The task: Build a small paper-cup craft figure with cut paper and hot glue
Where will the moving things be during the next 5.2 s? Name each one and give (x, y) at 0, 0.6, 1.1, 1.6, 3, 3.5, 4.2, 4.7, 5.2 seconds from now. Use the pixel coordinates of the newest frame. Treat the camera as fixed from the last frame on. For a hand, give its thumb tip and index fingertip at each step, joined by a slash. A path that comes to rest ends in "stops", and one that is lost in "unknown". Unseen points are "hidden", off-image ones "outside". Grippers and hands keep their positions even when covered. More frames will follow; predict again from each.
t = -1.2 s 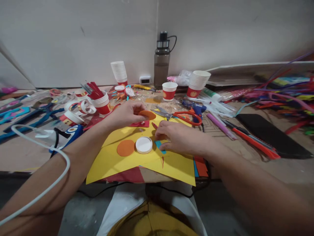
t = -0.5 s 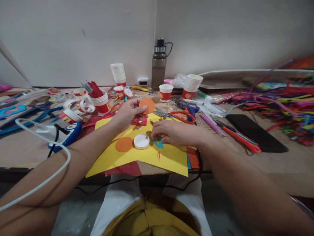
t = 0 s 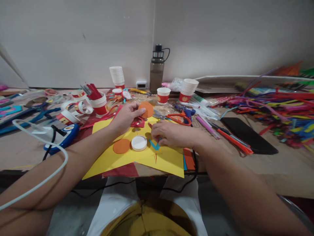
orange paper-covered round lid: (146, 110) (148, 113) (143, 108) (141, 106) (142, 109) stops
small blue paper strip: (158, 144) (158, 114) (156, 125) stops
blue hot glue gun: (186, 112) (186, 112) (186, 112) (186, 108) (174, 91) (168, 98) (167, 98) (168, 98) (166, 100)
left hand: (148, 110)/(146, 110) (150, 113)/(150, 111) (144, 106)/(143, 104) (142, 105)/(140, 104) (142, 108)/(143, 107) stops
right hand: (160, 143)/(159, 145) (156, 115)/(157, 116) (156, 125)/(159, 127) (183, 113)/(188, 113) (171, 104)/(171, 101) (166, 109)/(164, 99) (165, 110)/(164, 97) (166, 110)/(166, 100) (166, 111)/(165, 105)

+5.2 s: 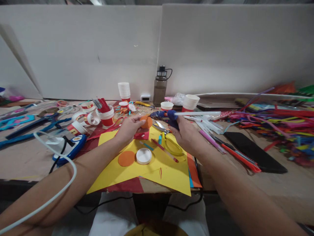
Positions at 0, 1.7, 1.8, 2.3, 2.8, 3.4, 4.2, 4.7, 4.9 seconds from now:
orange paper-covered round lid: (146, 122) (145, 120) (145, 119) (140, 115) (143, 117) (148, 123) (152, 127) stops
small blue paper strip: (160, 140) (160, 140) (160, 140) (160, 140) (160, 133) (160, 122) (155, 123) stops
blue hot glue gun: (171, 116) (191, 120) (190, 121) (193, 124) stops
left hand: (147, 121)/(148, 119) (146, 119)/(146, 117) (145, 118)/(145, 117) (139, 113)/(140, 112) (142, 115)/(143, 114) (149, 122)/(149, 121) (154, 126)/(154, 124) stops
right hand: (170, 125)/(169, 119) (191, 125)/(193, 128) (191, 124)/(195, 127) (157, 134)/(157, 136) (160, 142)/(160, 136) (158, 118)/(161, 119) (156, 118)/(160, 120) stops

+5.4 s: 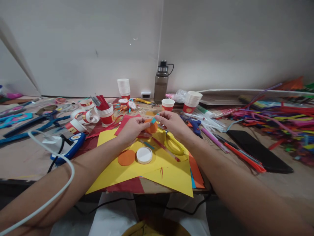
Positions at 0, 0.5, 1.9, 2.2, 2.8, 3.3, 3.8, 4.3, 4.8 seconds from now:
orange paper-covered round lid: (151, 127) (152, 127) (137, 112) (138, 113) (135, 108) (140, 111) (148, 123) (152, 126) (152, 127)
small blue paper strip: (154, 120) (157, 119) (136, 104) (138, 103) (134, 99) (139, 103) (147, 109) (154, 115) (154, 116)
small red and white paper-cup figure: (128, 104) (128, 104) (128, 104) (127, 103) (122, 100) stops
left hand: (154, 123)/(154, 123) (156, 124)/(154, 125) (137, 108)/(136, 110) (139, 107)/(138, 110) (135, 103)/(135, 106) (140, 107)/(139, 110) (151, 119)/(154, 120) (153, 120)/(153, 121) (155, 122)/(153, 124)
right hand: (155, 117)/(156, 119) (154, 122)/(154, 124) (131, 107)/(131, 102) (129, 103)/(133, 99) (119, 98)/(123, 97) (140, 97)/(140, 98) (151, 118)/(150, 116) (153, 122)/(157, 125) (153, 123)/(155, 126)

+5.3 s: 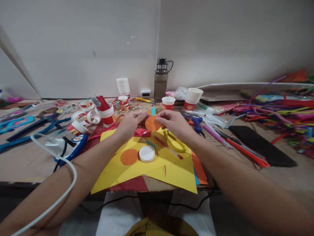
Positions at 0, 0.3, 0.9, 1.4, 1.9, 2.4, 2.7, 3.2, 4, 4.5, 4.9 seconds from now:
orange paper-covered round lid: (153, 123) (157, 117) (156, 119) (151, 121) (153, 121) (154, 119) (154, 118) (155, 119) (154, 122) (153, 121) (155, 123)
small blue paper strip: (154, 111) (161, 106) (157, 109) (152, 110) (153, 110) (155, 109) (155, 108) (154, 109) (153, 110) stops
left hand: (149, 111)/(150, 118) (138, 109)/(137, 113) (136, 125)/(131, 127) (143, 117)/(142, 118) (152, 116)/(152, 114) (151, 114)/(152, 112) (152, 114)/(154, 111) (154, 119)/(157, 113) (155, 118)/(156, 117) (154, 117)/(153, 117) (158, 120)/(156, 120)
right hand: (156, 118)/(157, 119) (160, 114)/(164, 115) (158, 116)/(164, 117) (155, 120)/(158, 119) (157, 118)/(160, 117) (159, 116)/(162, 116) (160, 116)/(162, 115) (161, 116)/(161, 116) (158, 117)/(160, 116) (163, 110)/(165, 112) (156, 119)/(157, 117)

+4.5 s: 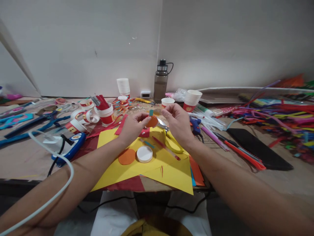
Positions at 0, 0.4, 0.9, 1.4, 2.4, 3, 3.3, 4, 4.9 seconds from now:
orange paper-covered round lid: (152, 121) (154, 124) (147, 116) (144, 116) stops
small blue paper strip: (151, 113) (152, 112) (141, 108) (138, 107) (135, 107) (137, 107) (140, 108) (142, 109) (143, 106)
left hand: (152, 117)/(151, 118) (157, 120)/(154, 121) (147, 114)/(144, 115) (145, 113)/(140, 115) (144, 116)/(139, 114) (145, 116)/(140, 113) (144, 116)/(142, 112) stops
right hand: (162, 110)/(164, 113) (155, 119)/(156, 117) (160, 110)/(159, 115) (158, 116)/(159, 120) (151, 143)/(151, 142) (150, 145)/(153, 145) (152, 144)/(153, 147) (151, 146)/(151, 148) (152, 147)/(153, 149)

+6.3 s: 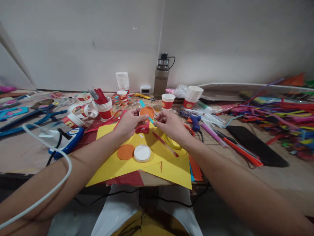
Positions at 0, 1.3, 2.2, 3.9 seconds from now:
small blue paper strip: (152, 121) (156, 115) (154, 123) (155, 132)
blue hot glue gun: (194, 119) (194, 119) (194, 119) (197, 107)
left hand: (152, 117)/(146, 112) (147, 112)/(144, 110) (153, 117)/(148, 113) (145, 109)/(141, 109)
right hand: (154, 122)/(156, 121) (158, 117)/(165, 117) (153, 121)/(157, 116) (192, 114)/(193, 114)

